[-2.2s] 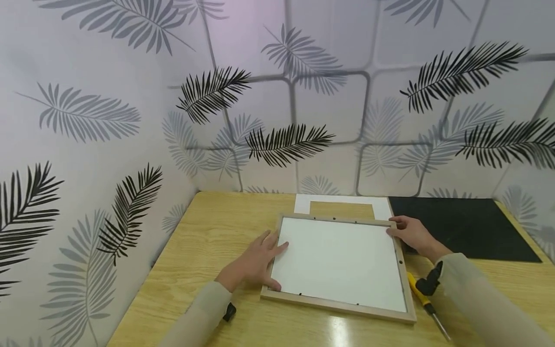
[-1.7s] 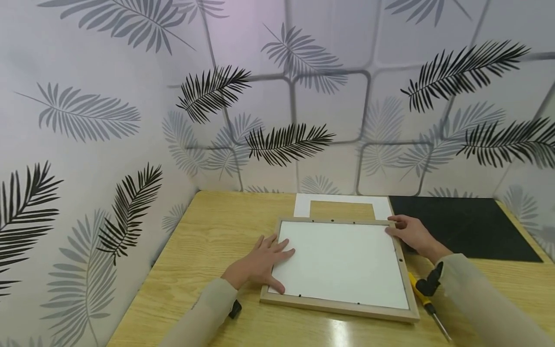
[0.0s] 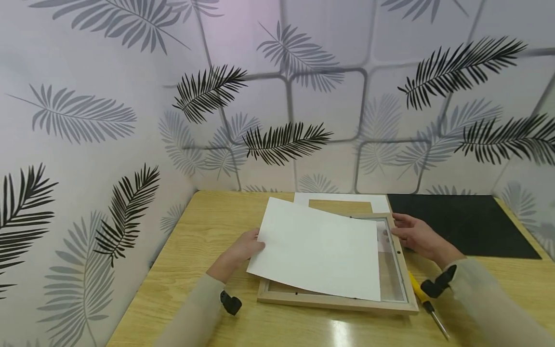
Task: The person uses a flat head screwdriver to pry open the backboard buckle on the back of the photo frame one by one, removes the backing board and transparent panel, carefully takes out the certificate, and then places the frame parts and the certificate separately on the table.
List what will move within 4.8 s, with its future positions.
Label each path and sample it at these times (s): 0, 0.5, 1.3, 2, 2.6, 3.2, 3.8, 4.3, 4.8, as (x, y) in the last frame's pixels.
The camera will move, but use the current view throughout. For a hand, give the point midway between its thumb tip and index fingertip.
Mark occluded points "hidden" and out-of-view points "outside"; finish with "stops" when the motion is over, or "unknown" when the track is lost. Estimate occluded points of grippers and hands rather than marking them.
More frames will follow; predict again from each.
wooden photo frame: (338, 260) (342, 262) (355, 265) (356, 266) (358, 268) (351, 272) (339, 281) stops
white certificate sheet: (317, 251) (276, 231) (251, 228) (240, 224) (236, 219) stops
transparent panel: (388, 262) (344, 263) (355, 265) (356, 266) (358, 268) (351, 272) (339, 281) stops
left hand: (268, 232) (232, 222) (219, 220) (237, 229) (243, 225) (288, 229) (282, 223) stops
right hand: (383, 217) (386, 219) (400, 222) (402, 223) (406, 225) (401, 227) (386, 231) stops

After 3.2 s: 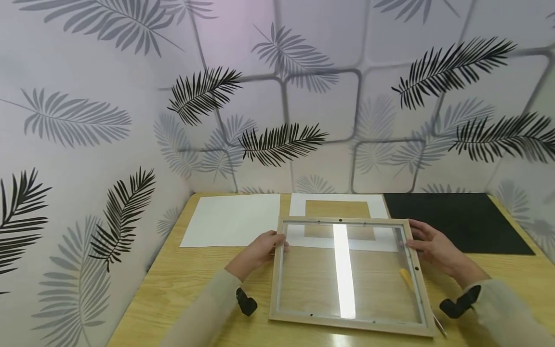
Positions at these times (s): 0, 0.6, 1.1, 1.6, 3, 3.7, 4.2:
wooden photo frame: (349, 272) (337, 281) stops
transparent panel: (349, 272) (337, 281) (338, 280) (337, 277) (341, 276) (338, 274) (339, 271)
right hand: (396, 226) (382, 231) (377, 232) (380, 230) (381, 234) (376, 233) (379, 229)

